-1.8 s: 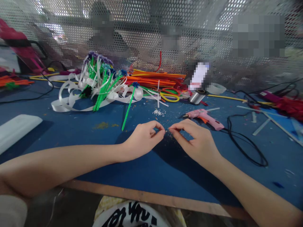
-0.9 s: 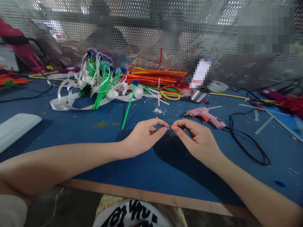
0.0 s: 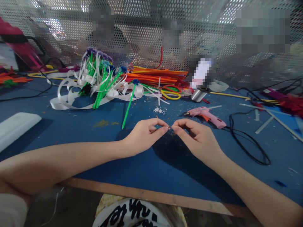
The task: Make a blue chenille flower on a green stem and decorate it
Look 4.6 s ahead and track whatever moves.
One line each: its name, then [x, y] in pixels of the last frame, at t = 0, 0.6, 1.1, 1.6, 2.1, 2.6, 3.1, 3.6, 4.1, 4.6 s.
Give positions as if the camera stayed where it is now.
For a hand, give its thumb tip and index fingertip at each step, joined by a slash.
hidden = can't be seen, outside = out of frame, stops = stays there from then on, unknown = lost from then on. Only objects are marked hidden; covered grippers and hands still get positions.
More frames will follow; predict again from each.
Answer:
left hand: [168, 128]/[167, 131] [168, 128]/[169, 130] [167, 126]/[167, 126] [165, 125]/[167, 127] [164, 122]/[166, 126] [159, 121]/[163, 127] [159, 118]/[162, 126] [157, 120]/[161, 125] [165, 128]/[170, 130] [168, 131]/[168, 132]
right hand: [174, 127]/[173, 131] [174, 127]/[172, 130] [175, 127]/[173, 130] [175, 127]/[173, 130] [174, 128]/[172, 131] [173, 128]/[172, 132] [174, 129]/[171, 132] [176, 126]/[174, 128] [178, 123]/[177, 126] [176, 127]/[174, 130]

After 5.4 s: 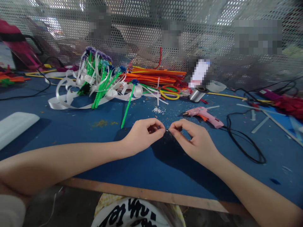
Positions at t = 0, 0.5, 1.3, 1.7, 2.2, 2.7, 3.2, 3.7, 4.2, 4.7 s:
thin wire with tiny white beads: [167, 130] [171, 125] [169, 129] [168, 129] [168, 129] [167, 131] [167, 133] [166, 134] [166, 134] [167, 132]
left hand: [164, 131]/[164, 133] [147, 110]/[147, 113] [145, 110]/[145, 113] [160, 116]/[156, 115] [151, 111]/[155, 114] [146, 114]/[147, 117] [146, 116]/[146, 120] [146, 117]/[147, 120] [147, 121]/[149, 123] [154, 110]/[153, 114]
right hand: [173, 129]/[171, 133] [176, 124]/[175, 127] [173, 127]/[171, 131] [173, 127]/[170, 131] [173, 128]/[170, 132] [172, 129]/[170, 134] [171, 130]/[170, 135] [170, 131]/[169, 136] [170, 131]/[169, 136] [172, 130]/[170, 134]

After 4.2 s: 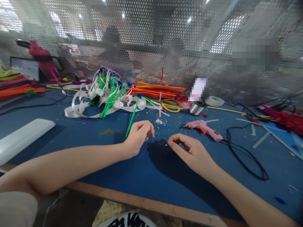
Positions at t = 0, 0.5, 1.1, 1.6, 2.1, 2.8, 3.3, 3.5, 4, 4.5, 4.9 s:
thin wire with tiny white beads: [166, 144] [168, 142] [168, 142] [167, 141] [165, 141] [173, 134] [169, 132] [169, 134] [169, 136] stops
left hand: [150, 131]/[151, 134] [156, 122]/[155, 125] [158, 122]/[157, 130] [164, 129]/[163, 128] [158, 128]/[160, 134] [168, 135]/[167, 135] [167, 132]/[164, 137] [167, 132]/[166, 136] [168, 134]/[167, 137] stops
right hand: [170, 142]/[169, 147] [172, 140]/[170, 145] [172, 140]/[170, 144] [172, 140]/[169, 143] [171, 140]/[167, 141] [177, 133]/[175, 134] [173, 136]/[172, 134] [170, 140]/[167, 139] [167, 139]/[166, 142] [166, 140]/[167, 142] [168, 138]/[168, 142]

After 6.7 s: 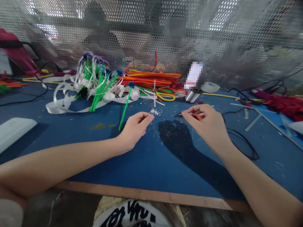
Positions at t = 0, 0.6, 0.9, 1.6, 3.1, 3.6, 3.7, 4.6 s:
thin wire with tiny white beads: [155, 117] [161, 126] [165, 126] [167, 130] [164, 130] [163, 129] [163, 130] [165, 131]
left hand: [154, 116]/[152, 120] [159, 125]/[155, 131] [162, 125]/[161, 128] [164, 132]/[165, 129] [160, 132]/[161, 134] [160, 130]/[160, 133] [160, 130]/[160, 132] [164, 133]/[163, 134]
right hand: [184, 113]/[186, 115] [169, 128]/[165, 123] [172, 126]/[168, 128] [169, 127]/[168, 131] [167, 129]/[165, 131] [166, 130]/[164, 133] [166, 131]/[164, 133] [167, 131]/[166, 135]

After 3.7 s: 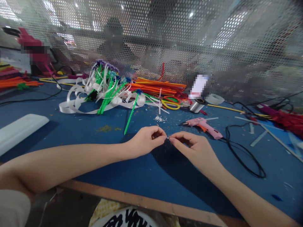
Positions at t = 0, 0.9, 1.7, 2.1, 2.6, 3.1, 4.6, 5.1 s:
thin wire with tiny white beads: [168, 137] [170, 139] [171, 138] [171, 139] [171, 138] [171, 139] [170, 137] [167, 130]
left hand: [165, 138]/[165, 140] [169, 141]/[167, 142] [170, 139]/[168, 140] [171, 139]/[168, 140] [172, 140]/[168, 142] [172, 140]/[169, 142] [171, 140]/[172, 140] [167, 131]/[168, 133]
right hand: [171, 139]/[169, 141] [172, 139]/[171, 143] [174, 138]/[171, 141] [176, 139]/[171, 135] [175, 140]/[169, 138] [175, 140]/[171, 138] [174, 139]/[172, 140] [184, 129]/[179, 129]

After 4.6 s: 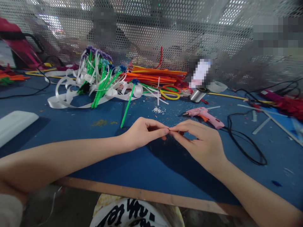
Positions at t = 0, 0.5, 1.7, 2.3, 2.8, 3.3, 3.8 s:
scissors with yellow and red handles: [169, 93] [169, 93] [179, 86] [193, 125] [190, 127] [191, 128] [186, 98]
thin wire with tiny white beads: [169, 129] [166, 121] [163, 116] [155, 107] [155, 108] [155, 109] [159, 112]
left hand: [170, 131]/[171, 132] [166, 123]/[166, 124] [160, 116]/[163, 119] [154, 108]/[157, 111] [155, 110]/[158, 112] [156, 110]/[158, 113] [158, 112]/[159, 116]
right hand: [174, 131]/[171, 132] [185, 119]/[178, 120] [179, 86]/[185, 84] [189, 132]/[204, 127] [188, 136]/[204, 133] [186, 137]/[203, 135] [190, 104]/[203, 106]

